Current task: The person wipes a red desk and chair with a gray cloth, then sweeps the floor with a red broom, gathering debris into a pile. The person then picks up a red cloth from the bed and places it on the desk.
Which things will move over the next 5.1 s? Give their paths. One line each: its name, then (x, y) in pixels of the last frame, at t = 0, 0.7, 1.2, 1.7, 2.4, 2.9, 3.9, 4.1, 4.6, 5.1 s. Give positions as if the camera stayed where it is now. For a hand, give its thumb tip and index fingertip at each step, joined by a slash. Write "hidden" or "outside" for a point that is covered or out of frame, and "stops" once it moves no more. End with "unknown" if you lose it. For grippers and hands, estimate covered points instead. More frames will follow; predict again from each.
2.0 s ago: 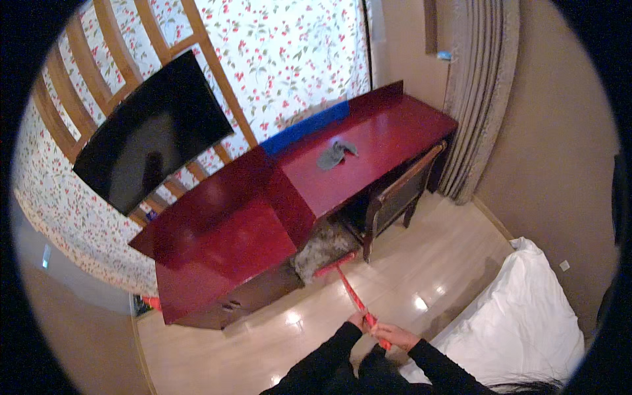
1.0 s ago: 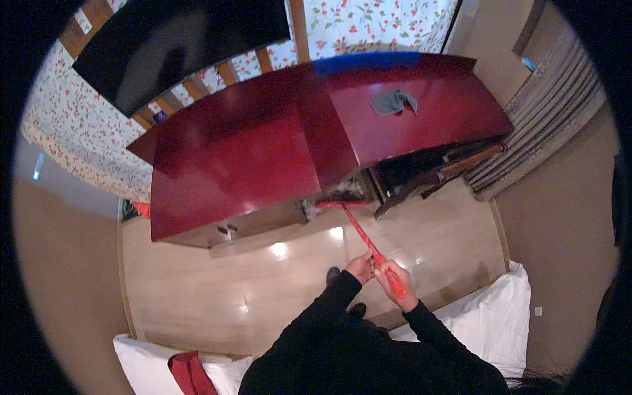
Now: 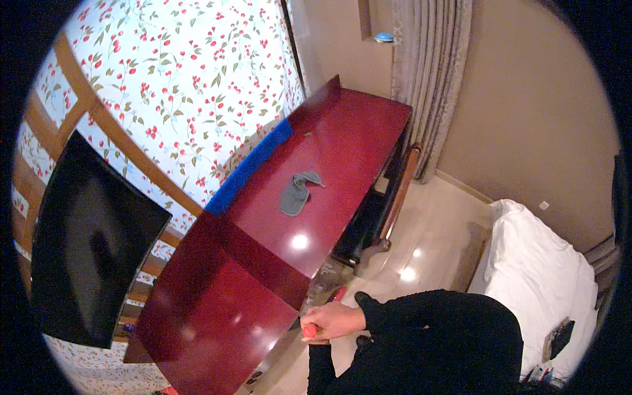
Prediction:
red broom: (322, 312) (315, 286) (313, 295) (288, 268) (307, 298) (308, 308) (301, 289) (300, 294) stops
left hand: (331, 308)/(330, 303) (330, 266)/(324, 261) (319, 260)/(312, 262) (294, 280)/(288, 283) (308, 283)/(300, 279) (312, 294)/(298, 301) (308, 283)/(289, 299) (337, 314)/(335, 320) outside outside
right hand: (308, 340)/(313, 329) (312, 276)/(308, 272) (301, 284)/(300, 282) (284, 292)/(286, 288) (297, 297)/(289, 290) (325, 280)/(323, 271) (333, 279)/(328, 274) (329, 305)/(325, 300) (347, 391)/(339, 391) outside

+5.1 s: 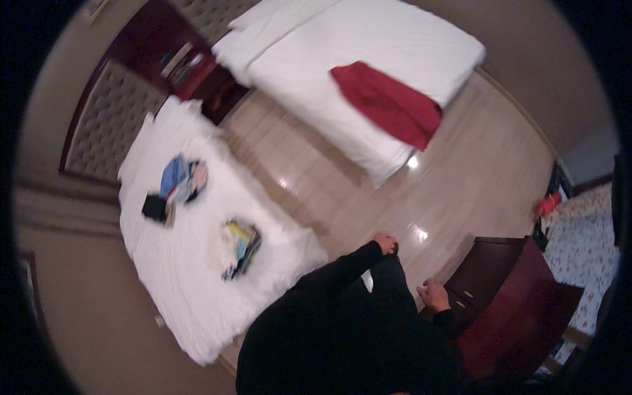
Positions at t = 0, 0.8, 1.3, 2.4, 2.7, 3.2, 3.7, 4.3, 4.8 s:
red knitted garment: (387, 103) (385, 112) (396, 100) (372, 310) (330, 373) outside outside outside outside
left hand: (396, 245)/(393, 245) (345, 107)/(327, 114) (357, 86)/(354, 86) (387, 271)/(385, 288) (363, 344)/(361, 358) outside outside outside outside
right hand: (417, 289)/(425, 285) (410, 221)/(418, 223) (405, 199)/(412, 205) (395, 299)/(403, 290) (325, 389)/(343, 386) outside outside outside outside

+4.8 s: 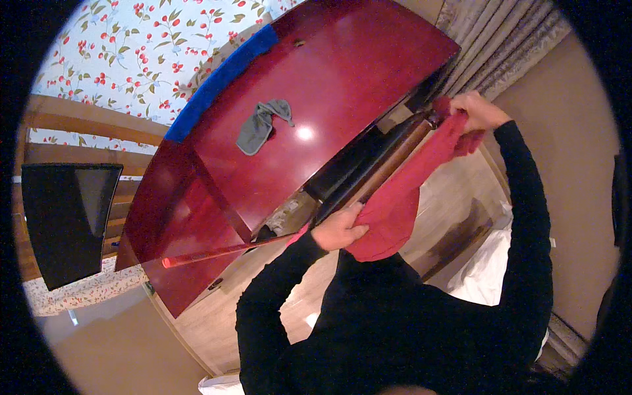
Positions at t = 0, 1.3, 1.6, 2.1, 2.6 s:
red knitted garment: (400, 197) (368, 180) (371, 187) (376, 202) (379, 211)
left hand: (366, 230)/(367, 209) (305, 225)/(295, 207) (331, 238)/(309, 204) (315, 225)/(296, 200) (331, 221)/(316, 197)
right hand: (458, 132)/(453, 115) (402, 117)/(422, 110) (397, 116)/(414, 111) (413, 133)/(433, 130) (366, 252)/(375, 247)

